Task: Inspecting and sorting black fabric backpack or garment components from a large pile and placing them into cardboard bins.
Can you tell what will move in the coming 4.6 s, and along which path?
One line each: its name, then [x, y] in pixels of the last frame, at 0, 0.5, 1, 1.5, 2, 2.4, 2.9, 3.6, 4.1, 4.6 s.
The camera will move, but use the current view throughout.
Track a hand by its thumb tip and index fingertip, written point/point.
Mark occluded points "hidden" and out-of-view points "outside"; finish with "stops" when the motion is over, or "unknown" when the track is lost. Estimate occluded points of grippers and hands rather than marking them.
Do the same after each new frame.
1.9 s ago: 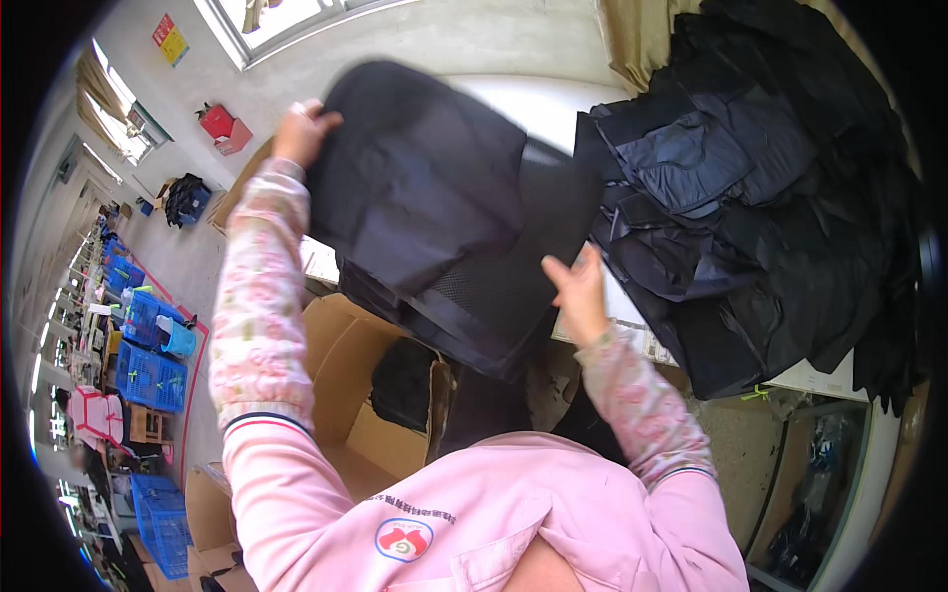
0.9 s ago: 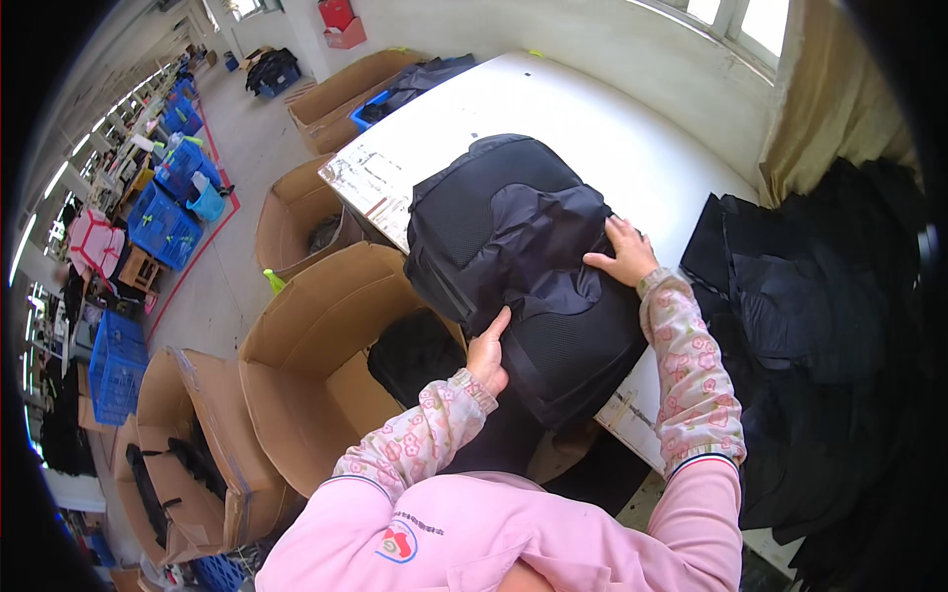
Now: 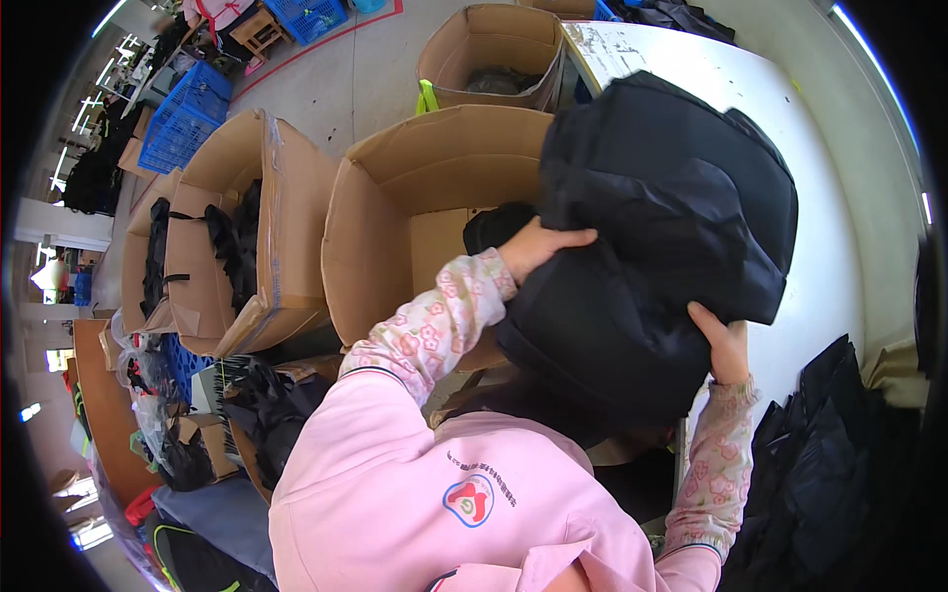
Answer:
stack of black fabric panels: [652, 244] [445, 226] [524, 255] stops
black padded fabric panel: hidden hidden hidden [749, 474] [749, 474] [727, 407] [714, 380] [758, 505] [784, 542] [810, 590]
left hand: [594, 235]/[598, 218] [407, 246]/[409, 240] [461, 296]/[458, 299] [655, 234]/[659, 231] [764, 422]/[766, 419] [770, 452]/[782, 424] [713, 439]/[738, 418] [724, 433]/[732, 436] [788, 447]/[792, 449] [815, 410]/[822, 410]
right hand: [693, 308]/[706, 278] [484, 257]/[510, 228] [587, 334]/[596, 318] [781, 492]/[790, 504] [802, 478]/[795, 483] [660, 445]/[667, 431] [706, 437]/[718, 429] [791, 506]/[808, 502] [781, 518]/[812, 516] [781, 510]/[797, 506]

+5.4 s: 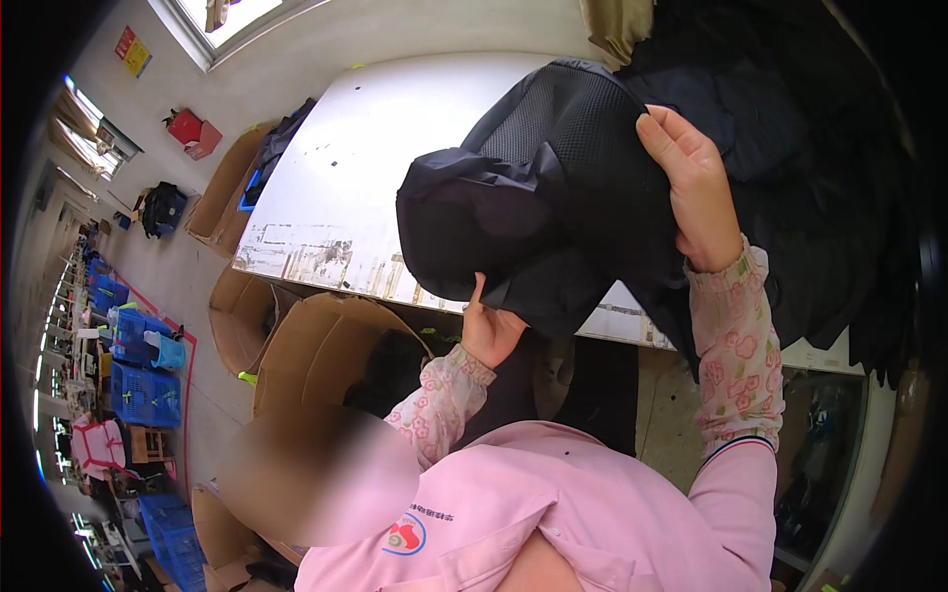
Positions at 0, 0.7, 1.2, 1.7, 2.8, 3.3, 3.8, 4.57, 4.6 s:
black padded fabric panel: [541, 200] [539, 230] [464, 251] [401, 234] stops
black padded fabric panel: [726, 118] [726, 118] [726, 118] [726, 118] [666, 114] [662, 106] [580, 244] [526, 300] [523, 303]
left hand: [487, 273]/[521, 260] [356, 229]/[374, 217] [497, 268]/[497, 225] [516, 335]/[523, 287] [535, 292]/[535, 266] [515, 183]/[543, 200] [598, 181]/[609, 140] [598, 166]/[595, 144] [603, 165]/[599, 149]
right hand: [645, 119]/[620, 117] [699, 208]/[689, 195] [528, 292]/[540, 280] [604, 151]/[592, 152] [645, 174]/[642, 164] [602, 218]/[602, 220] [685, 274]/[662, 231] [587, 264]/[581, 237] [588, 264]/[579, 241]

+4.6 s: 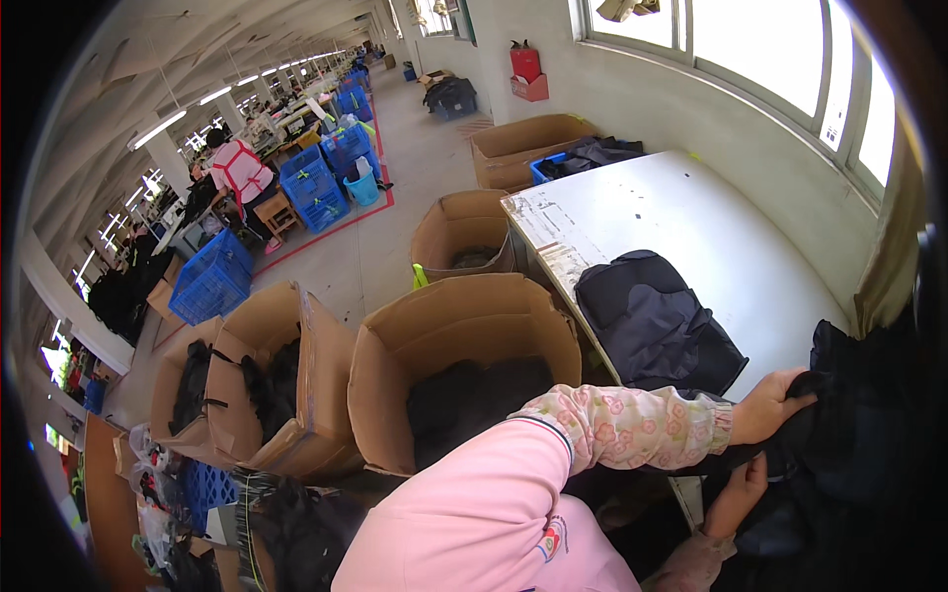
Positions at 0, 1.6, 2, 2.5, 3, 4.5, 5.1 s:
black padded fabric panel: [792, 437] [814, 446] [816, 445] [844, 453] [762, 466] [705, 334] [713, 343]
left hand: [811, 402]/[816, 390] [772, 362]/[793, 345] [654, 427]/[674, 428] [662, 465]/[687, 477] [709, 341]/[729, 376] [664, 370]/[688, 341] unknown
right hand: [740, 454]/[748, 435] [785, 464]/[792, 454] [867, 431]/[858, 429] [894, 440]/[892, 420] [786, 472]/[789, 475] [689, 389]/[706, 392] [739, 500]/[769, 480]

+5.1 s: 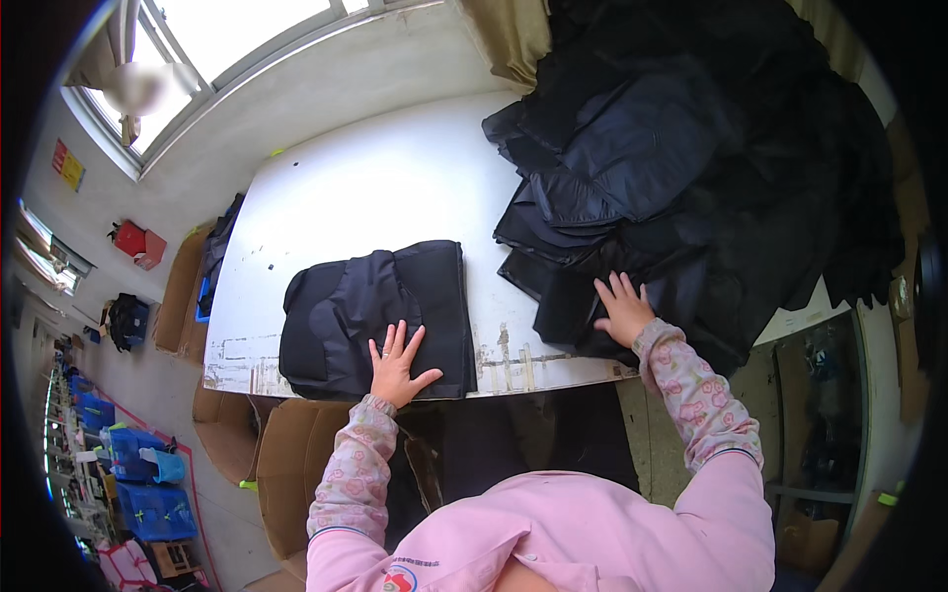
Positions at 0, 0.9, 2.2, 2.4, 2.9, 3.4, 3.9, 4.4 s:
black padded fabric panel: [630, 303] [582, 315] [565, 334] [542, 341] [589, 414] [562, 413] [570, 435] [570, 266]
right hand: [592, 318]/[592, 276] [589, 328]/[594, 299] [522, 355]/[536, 303] [528, 350]/[521, 324] [583, 285]/[580, 257] [551, 350]/[564, 314] [592, 356]/[599, 335] [684, 157]/[670, 159]

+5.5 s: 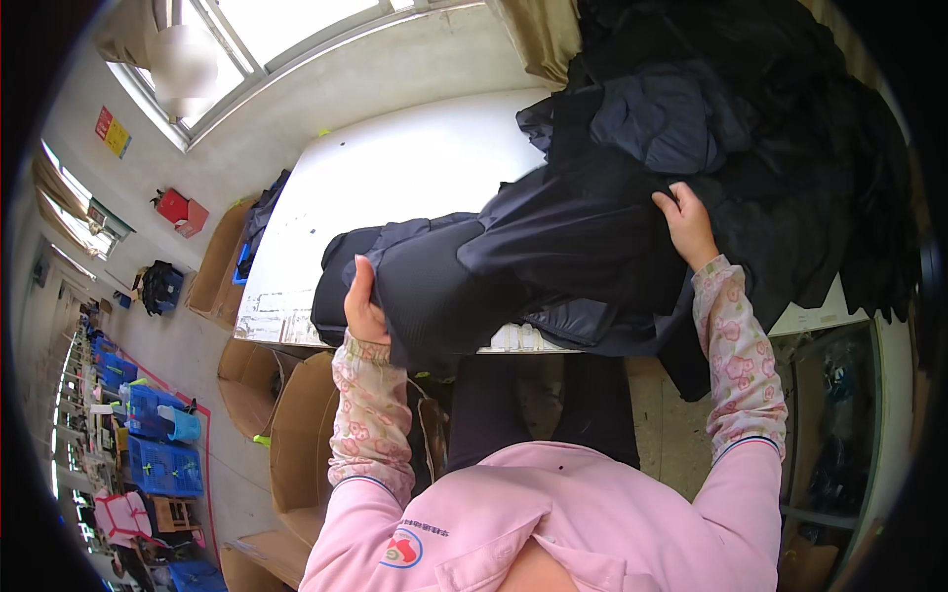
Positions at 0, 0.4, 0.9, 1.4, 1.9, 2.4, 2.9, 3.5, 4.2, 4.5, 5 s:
black padded fabric panel: [518, 259] [565, 206] [524, 181] [516, 168] [352, 206] [377, 284] [382, 270] stops
black padded fabric panel: [578, 318] [578, 318] [578, 318] [578, 318] [578, 318] [578, 318] [578, 318] [578, 318] [578, 318] [578, 318] [559, 239]
left hand: [358, 262]/[413, 258] [382, 258]/[381, 239] [461, 112]/[436, 88] [410, 59]/[384, 30] [422, 277]/[454, 269] [307, 312]/[282, 302] unknown
right hand: [656, 197]/[669, 202] [683, 137]/[684, 138] [619, 142]/[637, 128] [519, 119]/[517, 101] [247, 105]/[273, 68] [454, 294]/[465, 273] [626, 222]/[647, 212] [472, 211]/[482, 211] [501, 177]/[511, 171] [488, 199]/[495, 193] [622, 215]/[638, 209]

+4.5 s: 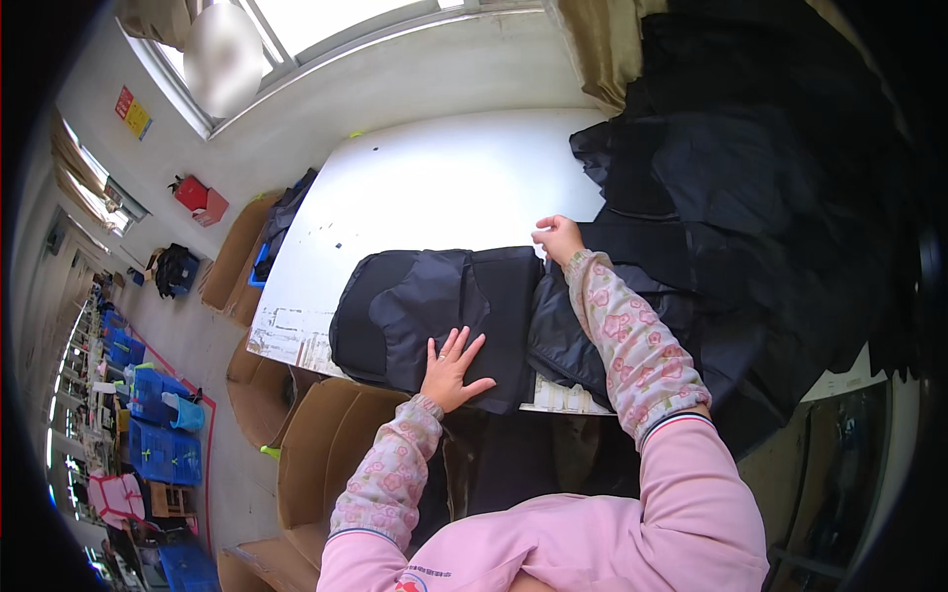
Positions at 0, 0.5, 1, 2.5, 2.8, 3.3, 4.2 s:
black padded fabric panel: [607, 311] [621, 317] [639, 378] [649, 496] [628, 528] [700, 420] [566, 432]
left hand: [495, 385]/[484, 339] [489, 367]/[477, 326] [586, 240]/[593, 240] [551, 294]/[579, 291] [485, 294]/[513, 267] [545, 391]/[554, 353] [349, 373]/[407, 340]
right hand: [531, 235]/[538, 228] [671, 264]/[685, 257] [617, 313]/[625, 284] [632, 351]/[645, 320] [660, 358]/[669, 330] [748, 210]/[746, 215] [676, 261]/[679, 274]

